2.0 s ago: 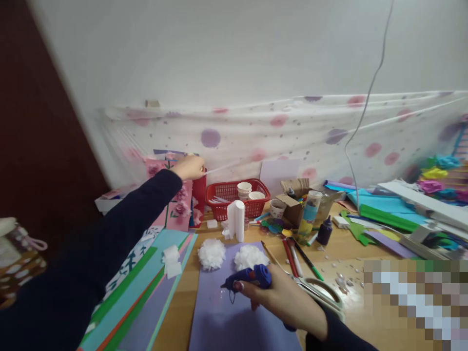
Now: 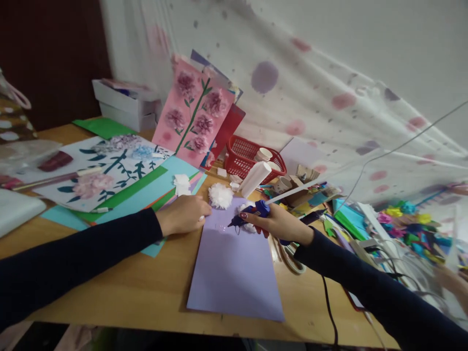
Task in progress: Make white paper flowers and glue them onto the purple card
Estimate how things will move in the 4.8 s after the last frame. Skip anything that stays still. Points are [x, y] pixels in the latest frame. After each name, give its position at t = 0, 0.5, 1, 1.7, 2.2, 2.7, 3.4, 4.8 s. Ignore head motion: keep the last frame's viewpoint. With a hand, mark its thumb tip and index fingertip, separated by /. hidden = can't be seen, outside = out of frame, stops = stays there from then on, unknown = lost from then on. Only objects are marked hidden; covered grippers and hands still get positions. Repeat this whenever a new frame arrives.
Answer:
blue hot glue gun: [252, 213] [247, 216] [249, 218] [247, 219] [251, 221] [249, 227] [248, 223] [250, 228]
long translucent glue stick: [294, 190] [294, 196] [299, 199] [294, 194] [302, 200] [304, 204] [306, 202] [309, 212]
round white paper flower: hidden hidden [224, 192] [253, 192] [227, 207] [204, 221] [262, 197] [205, 216]
right hand: [242, 216]/[257, 230] [237, 218]/[248, 231] [240, 221]/[251, 235] [238, 220]/[251, 237] [241, 222]/[253, 235] [239, 230]/[248, 240] [237, 227]/[246, 240] [239, 231]/[249, 244]

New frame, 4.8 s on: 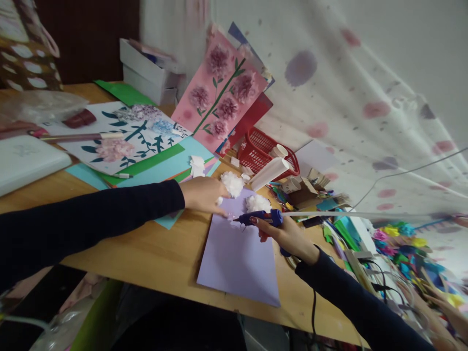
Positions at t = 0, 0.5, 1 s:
round white paper flower: [219, 200] [280, 201] [281, 197]
left hand: [229, 215]/[230, 203] [290, 217]/[288, 218] [292, 218]/[290, 214]

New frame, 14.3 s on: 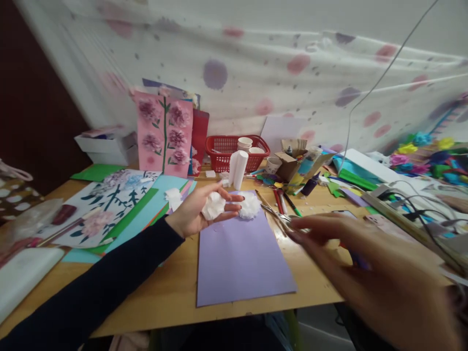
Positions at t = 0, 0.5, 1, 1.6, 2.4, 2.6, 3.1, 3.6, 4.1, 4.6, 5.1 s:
round white paper flower: [213, 206] [218, 207] [222, 209] [221, 211] [223, 214] [223, 214] [213, 208] [221, 220] [220, 223] stops
left hand: [222, 183]/[228, 198] [217, 179]/[238, 195] [223, 197]/[230, 196] [222, 194]/[230, 198] [225, 202]/[234, 207] [224, 203]/[234, 208] [213, 213]/[220, 201] [219, 226]/[229, 219] [217, 229]/[224, 220] [218, 232]/[220, 227] [219, 232]/[217, 233]
right hand: [297, 246]/[293, 232] [225, 214]/[219, 211] [227, 210]/[223, 210] [233, 214]/[224, 214] [231, 215]/[227, 216] [231, 214]/[227, 215] [243, 210]/[238, 210] [245, 210]/[240, 209] [237, 217]/[232, 217] [228, 227]/[221, 229] [228, 228]/[222, 232]

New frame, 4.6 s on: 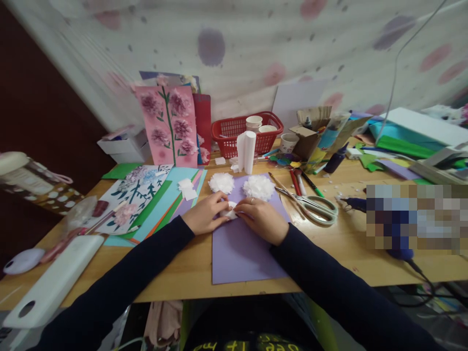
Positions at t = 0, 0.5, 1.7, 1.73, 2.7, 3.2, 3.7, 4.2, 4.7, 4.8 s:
purple card: [246, 229] [246, 229] [246, 229] [246, 229] [248, 233] [243, 241] stops
flat wooden stick: [298, 210] [298, 210] [298, 210] [298, 210] [315, 237] [250, 197] [243, 205] stops
left hand: [229, 218]/[231, 213] [230, 217]/[228, 218] [224, 217]/[226, 216] [224, 217]/[227, 214] [221, 244]/[221, 203] [215, 247]/[223, 205] [215, 244]/[221, 206] [225, 220]/[236, 205] stops
right hand: [239, 212]/[232, 215] [239, 213]/[234, 217] [244, 219]/[229, 217] [247, 216]/[235, 213] [299, 215]/[302, 226] [255, 191]/[253, 196] [254, 195]/[252, 198] [250, 196]/[251, 198] stops

